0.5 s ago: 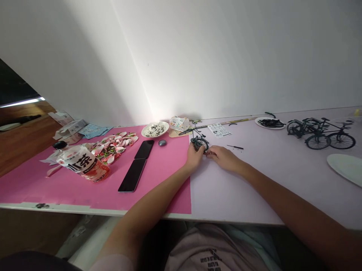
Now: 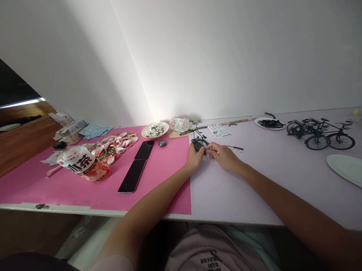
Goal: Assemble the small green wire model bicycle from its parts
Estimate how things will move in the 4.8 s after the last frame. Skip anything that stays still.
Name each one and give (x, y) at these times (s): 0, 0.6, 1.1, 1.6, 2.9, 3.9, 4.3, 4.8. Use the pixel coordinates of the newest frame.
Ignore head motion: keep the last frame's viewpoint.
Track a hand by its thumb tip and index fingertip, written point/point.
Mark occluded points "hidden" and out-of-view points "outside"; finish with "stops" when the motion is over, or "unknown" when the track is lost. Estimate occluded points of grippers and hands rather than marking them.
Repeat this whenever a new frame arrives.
right hand: (208, 151)/(208, 153) (207, 151)/(208, 155) (207, 152)/(209, 157) (206, 154)/(211, 159) (206, 156)/(211, 160) (206, 157)/(211, 160) stops

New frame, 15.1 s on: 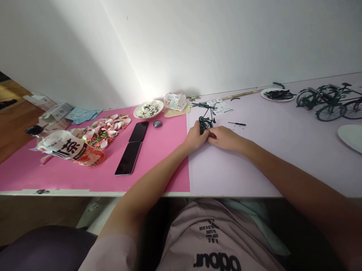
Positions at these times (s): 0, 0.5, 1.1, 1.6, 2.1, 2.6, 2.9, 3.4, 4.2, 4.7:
right hand: (208, 139)/(212, 141) (207, 139)/(211, 141) (207, 139)/(212, 141) (207, 139)/(212, 141) (207, 138)/(211, 141) (208, 140)/(213, 142) (209, 139)/(214, 141) (209, 136)/(213, 138) (213, 128)/(207, 127) (214, 128)/(209, 127)

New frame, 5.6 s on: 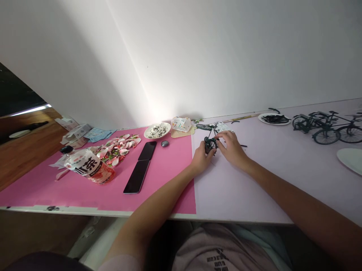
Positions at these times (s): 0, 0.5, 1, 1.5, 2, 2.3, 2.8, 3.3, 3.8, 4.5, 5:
small green wire model bicycle: (210, 142) (209, 141) (204, 140) (203, 140) (203, 141) (203, 141) (203, 141) (202, 141) stops
left hand: (215, 150)/(210, 148) (214, 148)/(209, 147) (211, 144)/(207, 143) (210, 144)/(206, 144) (210, 144)/(206, 143) (210, 144)/(205, 143) (210, 144)/(205, 143) (208, 144)/(204, 142) (207, 143)/(202, 142) stops
right hand: (218, 141)/(214, 140) (219, 141)/(215, 138) (230, 133)/(231, 125) (232, 133)/(232, 126) (243, 129)/(240, 121) (258, 120)/(255, 113) (234, 131)/(232, 131) (234, 151)/(228, 148) (221, 154)/(219, 153) (212, 162)/(217, 163) (215, 152)/(213, 156)

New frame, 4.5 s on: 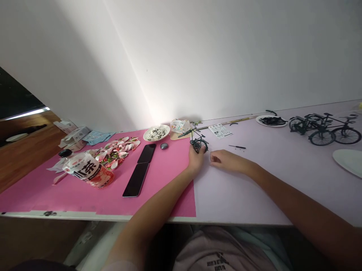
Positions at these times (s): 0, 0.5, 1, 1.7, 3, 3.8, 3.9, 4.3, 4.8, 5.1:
left hand: (204, 145)/(200, 144) (206, 147)/(200, 144) (208, 147)/(202, 145) (210, 148)/(203, 146) (209, 147)/(203, 145) (210, 148)/(204, 144) (210, 148)/(204, 145) (211, 148)/(206, 145) (211, 146)/(208, 148) (211, 146)/(208, 148)
right hand: (211, 164)/(216, 165) (214, 154)/(212, 158) (214, 147)/(214, 148) (216, 146)/(216, 147) (211, 146)/(212, 148) (212, 151)/(212, 150) (213, 152)/(211, 152) (214, 153)/(211, 152) (212, 149)/(210, 150) (212, 149)/(211, 150)

